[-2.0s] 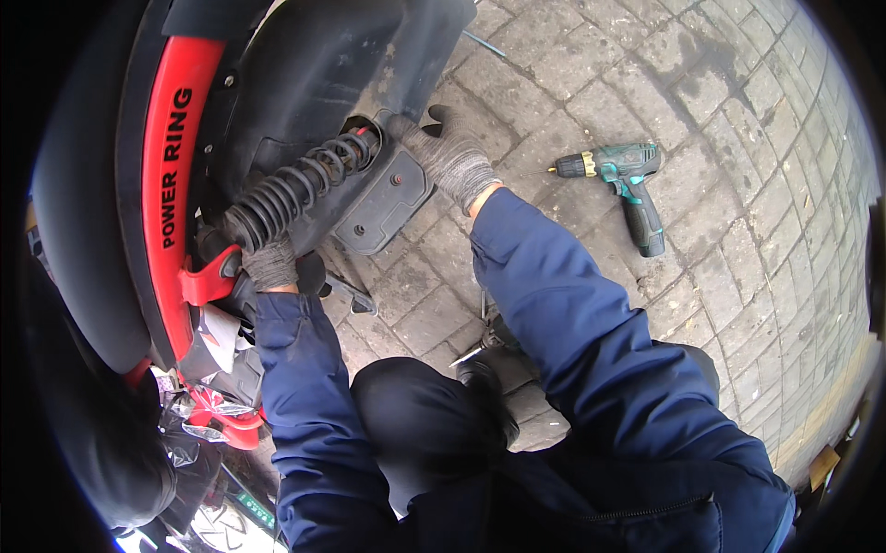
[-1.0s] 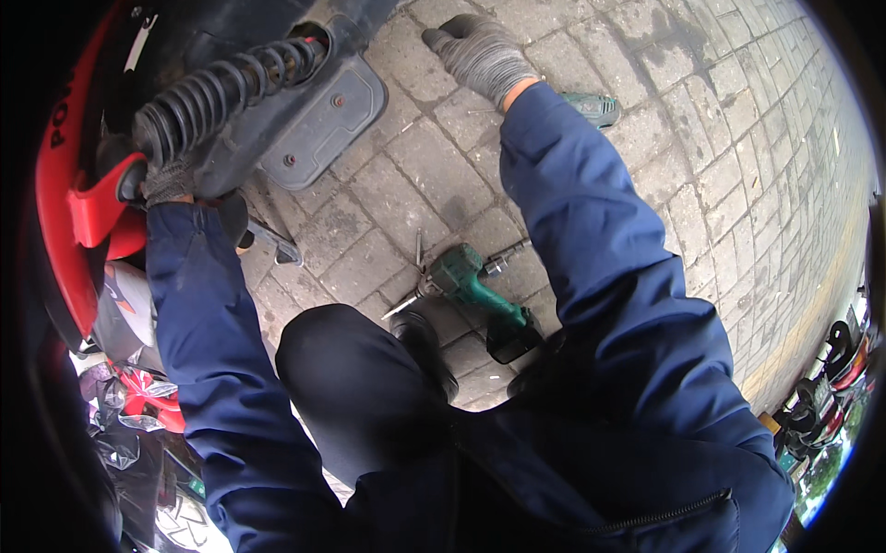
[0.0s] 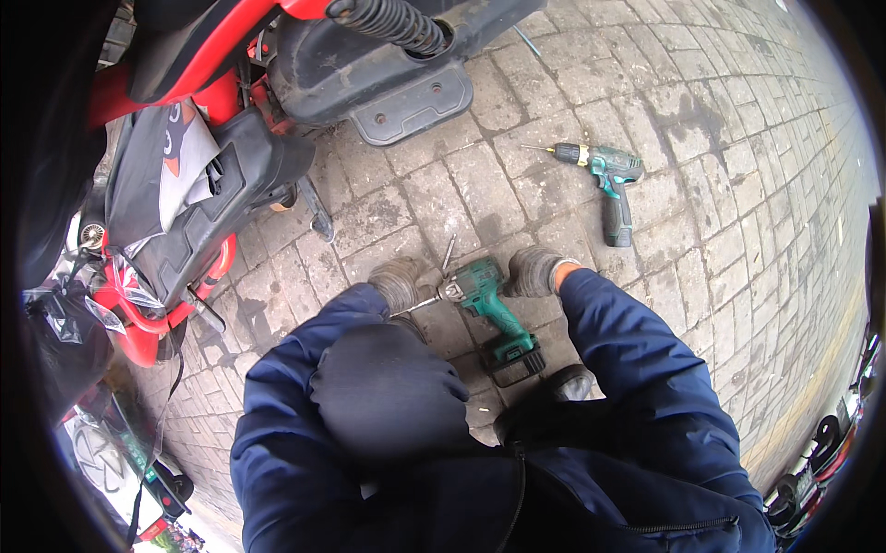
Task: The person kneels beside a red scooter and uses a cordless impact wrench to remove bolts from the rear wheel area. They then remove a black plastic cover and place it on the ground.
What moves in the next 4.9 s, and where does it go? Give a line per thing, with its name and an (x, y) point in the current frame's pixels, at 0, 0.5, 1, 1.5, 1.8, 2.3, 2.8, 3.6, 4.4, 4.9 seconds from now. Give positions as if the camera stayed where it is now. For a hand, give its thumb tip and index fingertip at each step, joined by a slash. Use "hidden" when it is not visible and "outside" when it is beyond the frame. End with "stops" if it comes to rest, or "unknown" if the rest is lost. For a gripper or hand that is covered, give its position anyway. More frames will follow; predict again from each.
teal cordless drill with gold collar: (609, 176) (609, 176) (609, 176) (609, 176) (609, 176) (609, 176) (609, 176) (622, 192) (580, 192) (561, 189)
left hand: (428, 278)/(420, 259) (350, 153)/(348, 152) (258, 240)/(261, 241) (333, 37)/(322, 25) (317, 57)/(304, 49) (326, 49)/(320, 43) (321, 51)/(313, 45) (339, 311)/(330, 311) (269, 262)/(263, 259) (316, 266)/(316, 262)
right hand: (503, 293)/(523, 279) (395, 183)/(418, 186) (255, 124)/(267, 118) (444, 38)/(444, 44) outside outside (521, 140)/(539, 141) (622, 209)/(621, 201) (569, 241)/(576, 206) (542, 242)/(549, 193)

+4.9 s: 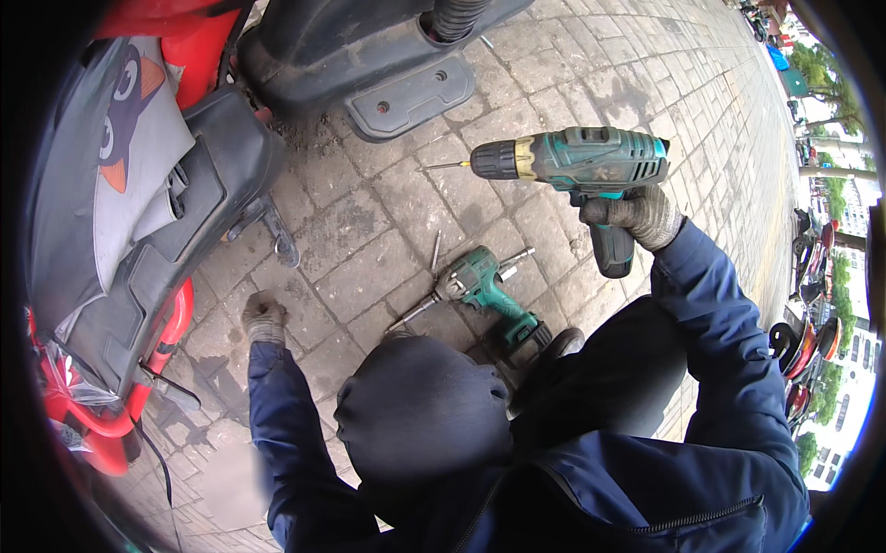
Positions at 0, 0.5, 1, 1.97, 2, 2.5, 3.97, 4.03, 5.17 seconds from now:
teal cordless drill with gold collar: (592, 173) (643, 181) (618, 128) (583, 196) stops
silver adjustable wrench: hidden hidden hidden hidden hidden (546, 23) (511, 75) (522, 86) (486, 140)
thin pale blue rod: (487, 43) (487, 43) (487, 43) (487, 43) (487, 43) (487, 43) (487, 43) (536, 120) (544, 129)
left hand: (268, 300)/(268, 295) (374, 174)/(375, 160) (422, 81)/(424, 72) (396, 199)/(407, 191) (391, 221)/(398, 215) (450, 136)/(444, 141) (504, 69)/(491, 66) (520, 85)/(506, 80) (443, 101)/(436, 86)
right hand: (588, 220)/(577, 177) (629, 230)/(618, 181) (592, 150)/(582, 117) (527, 268)/(530, 255) (523, 278)/(523, 265) (564, 170)/(567, 162) (579, 118)/(596, 111) (579, 119)/(595, 111) (499, 160)/(499, 150)

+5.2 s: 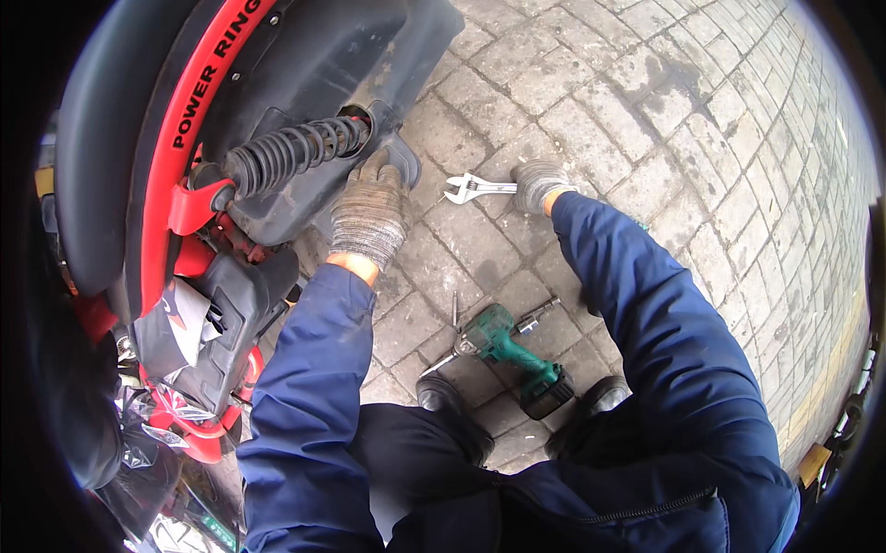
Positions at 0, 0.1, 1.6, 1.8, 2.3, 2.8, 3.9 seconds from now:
teal cordless drill with gold collar: (614, 231) (614, 231) (614, 231) (614, 231) (610, 232) (582, 234) (463, 316)
silver adjustable wrench: (491, 188) (490, 188) (344, 115) (460, 118) (519, 280) stops
left hand: (399, 188)/(389, 174) (399, 188)/(389, 173) (400, 184)/(390, 159) (397, 188)/(391, 165) (389, 265)/(391, 259) (360, 270)/(363, 262) (328, 267)/(338, 259)
right hand: (518, 201)/(521, 187) (515, 200)/(519, 189) (387, 133)/(401, 116) (454, 163)/(474, 164) (603, 249)/(624, 248) (571, 262)/(587, 241) (467, 342)/(469, 288)

